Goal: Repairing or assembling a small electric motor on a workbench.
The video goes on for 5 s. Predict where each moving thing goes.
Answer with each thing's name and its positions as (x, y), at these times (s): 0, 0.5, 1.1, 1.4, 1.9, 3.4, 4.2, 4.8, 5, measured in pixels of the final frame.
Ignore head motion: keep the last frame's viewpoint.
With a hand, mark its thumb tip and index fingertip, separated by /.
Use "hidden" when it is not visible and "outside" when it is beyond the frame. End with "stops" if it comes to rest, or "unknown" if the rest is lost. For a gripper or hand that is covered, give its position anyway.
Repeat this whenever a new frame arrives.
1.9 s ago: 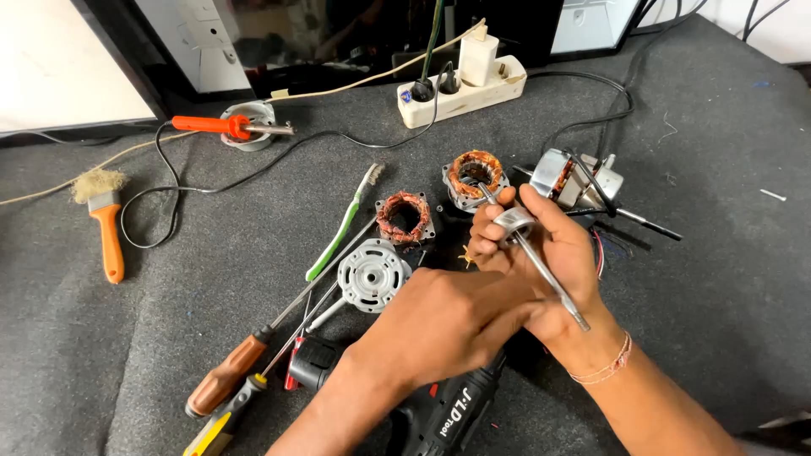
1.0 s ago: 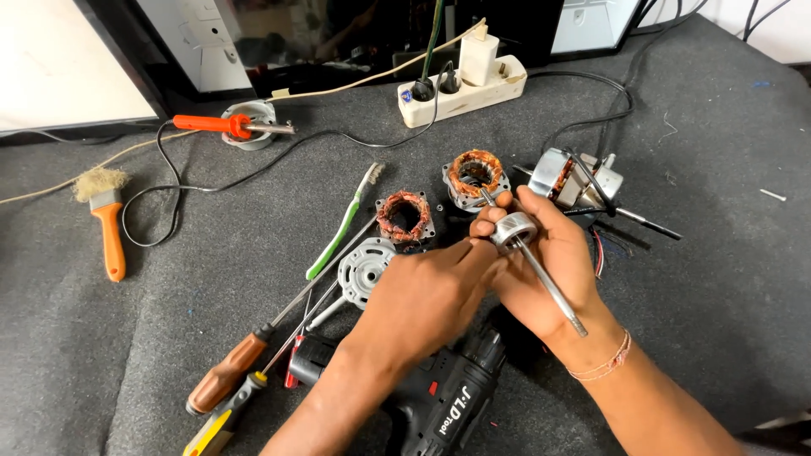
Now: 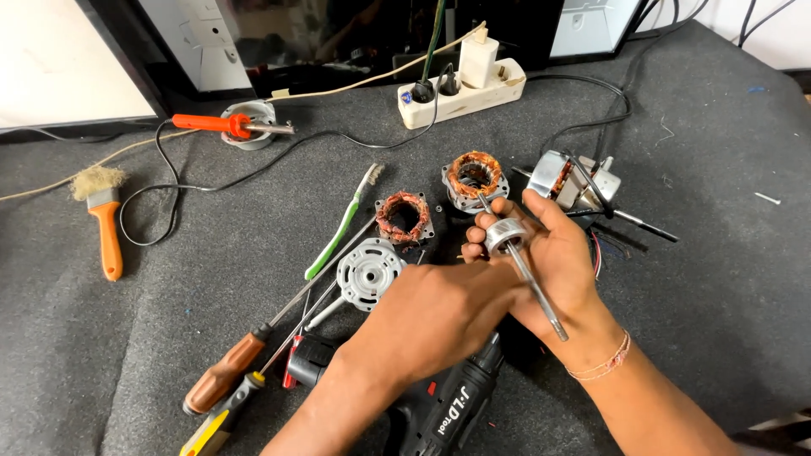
left hand: (502, 299)/(505, 291) (471, 267)/(471, 240) (470, 270)/(477, 252) (474, 271)/(478, 257) (467, 273)/(470, 251) (470, 271)/(480, 258) (505, 299)/(504, 285) (480, 272)/(477, 254) (519, 297)/(511, 294)
right hand: (532, 192)/(501, 206) (530, 195)/(505, 210) (529, 192)/(501, 205) (528, 193)/(501, 206) (532, 188)/(509, 199) (521, 189)/(506, 200) (532, 194)/(513, 208) (534, 192)/(519, 208) (536, 192)/(522, 208)

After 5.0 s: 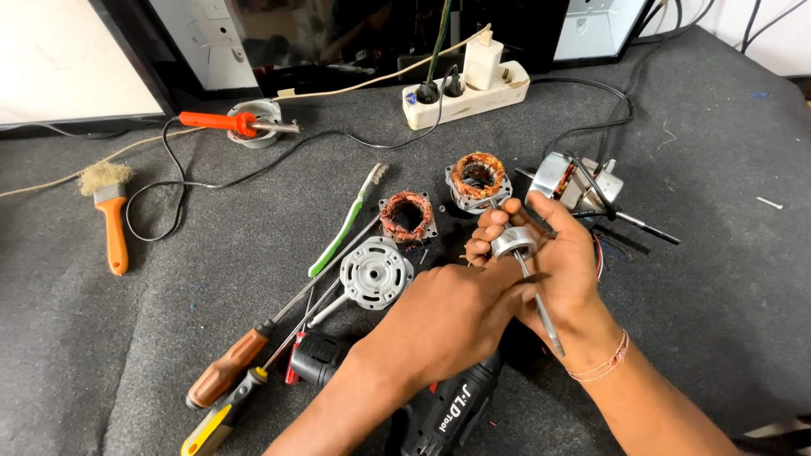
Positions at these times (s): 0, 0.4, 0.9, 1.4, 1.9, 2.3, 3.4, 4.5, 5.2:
metal motor rotor with shaft: (514, 246) (520, 245) (513, 240) (493, 212) (491, 218) (490, 219) (488, 226) (485, 233) (479, 233)
flat scraping blade: (530, 279) (527, 275) (487, 259) (471, 242) hidden hidden hidden hidden hidden
left hand: (519, 297)/(510, 294) (514, 297)/(519, 291) (512, 295)/(502, 278) (512, 263)/(484, 221) (462, 246)/(465, 238) (465, 262)/(459, 249) (474, 267)/(473, 268) (464, 266)/(467, 262) (450, 260)/(458, 251)
right hand: (535, 194)/(522, 210) (543, 190)/(529, 204) (554, 188)/(524, 193) (498, 223)/(484, 189) (514, 197)/(496, 201) (513, 200)/(483, 196) (506, 210)/(484, 200) (498, 215)/(479, 203) (496, 217)/(475, 207)

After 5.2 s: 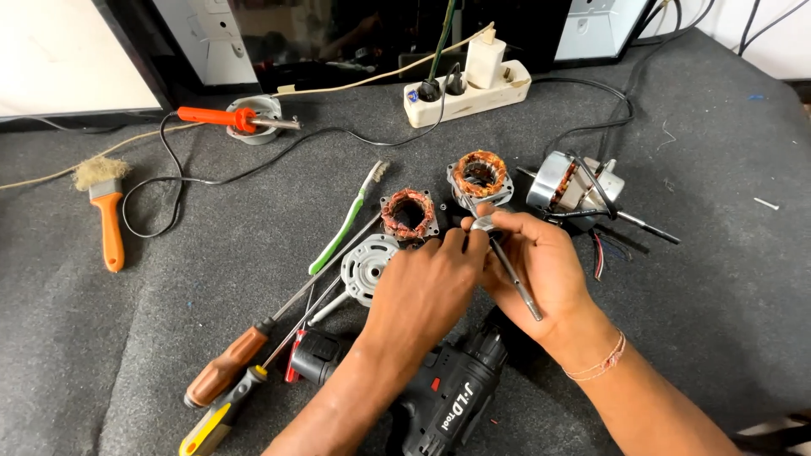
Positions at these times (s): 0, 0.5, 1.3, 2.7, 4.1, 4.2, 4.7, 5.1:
flat scraping blade: hidden hidden hidden hidden hidden (512, 260) (515, 270) (518, 276)
left hand: (456, 256)/(463, 247) (467, 256)/(471, 247) (456, 261)/(466, 255) (472, 276)/(472, 267) (488, 285)/(494, 280) (489, 280)/(487, 276) (497, 289)/(498, 282) (487, 292)/(496, 287)
right hand: (503, 214)/(482, 204) (509, 201)/(485, 196) (509, 194)/(487, 196) (512, 201)/(490, 200) (521, 201)/(495, 205) (518, 201)/(492, 203) stops

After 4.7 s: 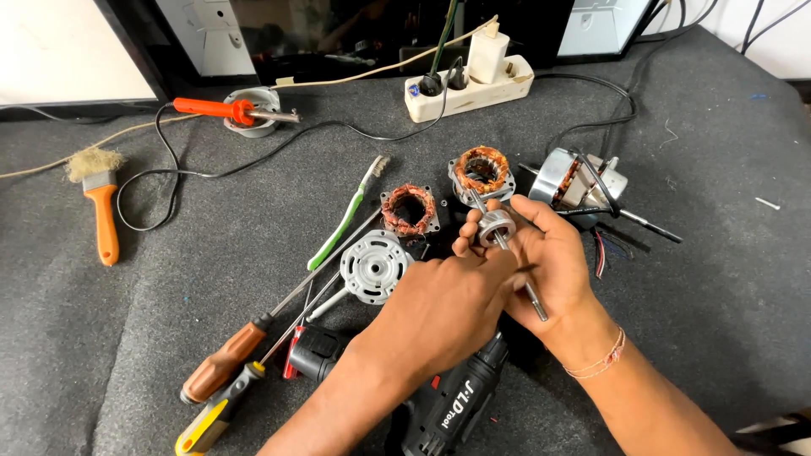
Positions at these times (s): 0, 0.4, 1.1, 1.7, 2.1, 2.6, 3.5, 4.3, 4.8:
metal motor rotor with shaft: (497, 231) (495, 231) (487, 235) (483, 239) (485, 235) (486, 228) (482, 220) (482, 204) (521, 197)
flat scraping blade: (516, 266) (519, 273) (515, 278) (506, 278) (500, 279) (496, 272) (499, 287) (465, 222) (490, 243)
left hand: (498, 285)/(499, 279) (488, 288)/(497, 283) (484, 287)/(487, 289) (471, 278)/(466, 295) (483, 289)/(465, 300) (480, 281)/(465, 290) (492, 293)/(488, 300) (480, 251)/(468, 248) (525, 293)/(504, 269)
right hand: (520, 198)/(493, 203) (517, 200)/(489, 206) (516, 194)/(480, 206) (512, 195)/(477, 209) (512, 196)/(482, 208) (502, 212)/(486, 197) (483, 214)/(478, 193) (484, 212)/(485, 154) (559, 186)/(492, 167)

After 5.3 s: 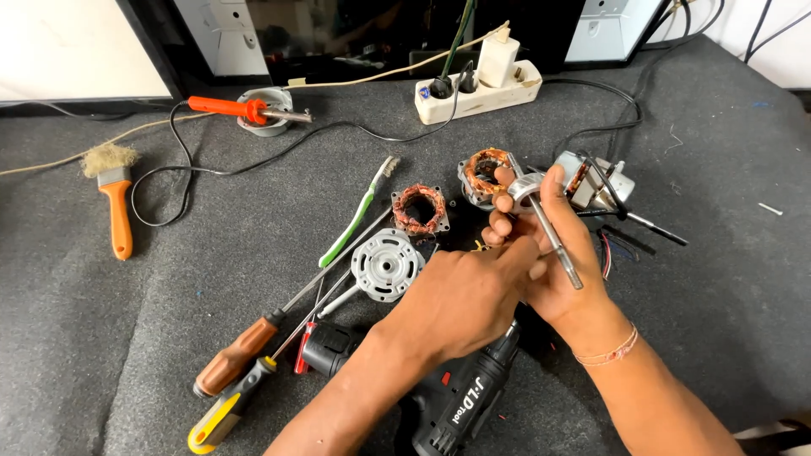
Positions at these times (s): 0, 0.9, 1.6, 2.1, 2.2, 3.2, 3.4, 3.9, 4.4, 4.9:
metal motor rotor with shaft: (530, 193) (515, 212) (545, 178) (532, 172) (511, 177) (535, 184) (535, 184) (525, 193) (535, 187) (530, 184)
left hand: (519, 278)/(520, 262) (495, 229)/(500, 188) (540, 201)/(521, 177) (484, 190)/(498, 162) (466, 184)/(482, 150) (498, 227)/(503, 206) (514, 223)/(494, 208) (515, 229)/(533, 206) (525, 239)/(533, 231) (506, 212)/(522, 218)
right hand: (560, 172)/(501, 172) (528, 181)/(496, 190) (567, 181)/(548, 130) (598, 145)/(518, 128) (573, 152)/(483, 137) (561, 167)/(510, 158) (563, 163)/(514, 171) (555, 184)/(504, 200) (572, 164)/(497, 179) (570, 159)/(501, 170)

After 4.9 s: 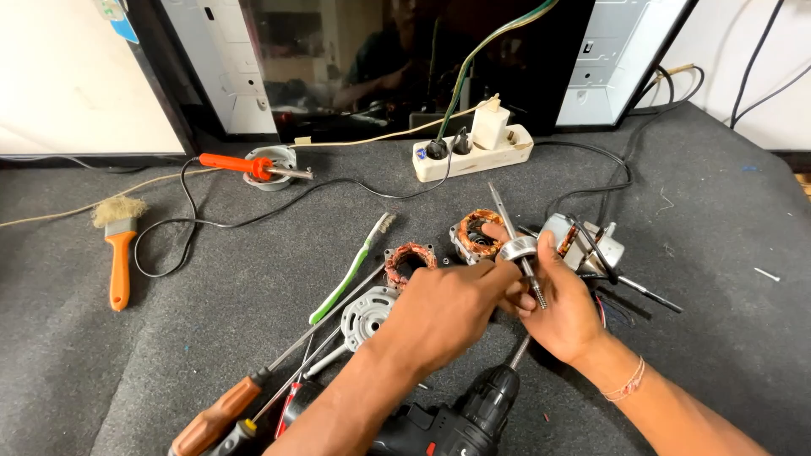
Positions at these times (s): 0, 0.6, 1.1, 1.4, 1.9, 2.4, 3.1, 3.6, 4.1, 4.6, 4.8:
left hand: (492, 280)/(508, 285) (490, 279)/(504, 269) (488, 282)/(511, 283) (488, 282)/(511, 281) (497, 292)/(515, 294) (484, 287)/(503, 281) (496, 294)/(512, 297) (499, 294)/(514, 296) (484, 282)/(497, 285) (480, 272)/(489, 270) (481, 275)/(491, 270)
right hand: (555, 229)/(491, 233) (552, 232)/(495, 227) (544, 234)/(487, 233) (542, 234)/(487, 236) (540, 234)/(487, 235) (539, 235)/(490, 233) (535, 238)/(490, 235) (535, 236)/(489, 230) (537, 234)/(487, 233) (534, 238)/(515, 279) (542, 235)/(522, 279)

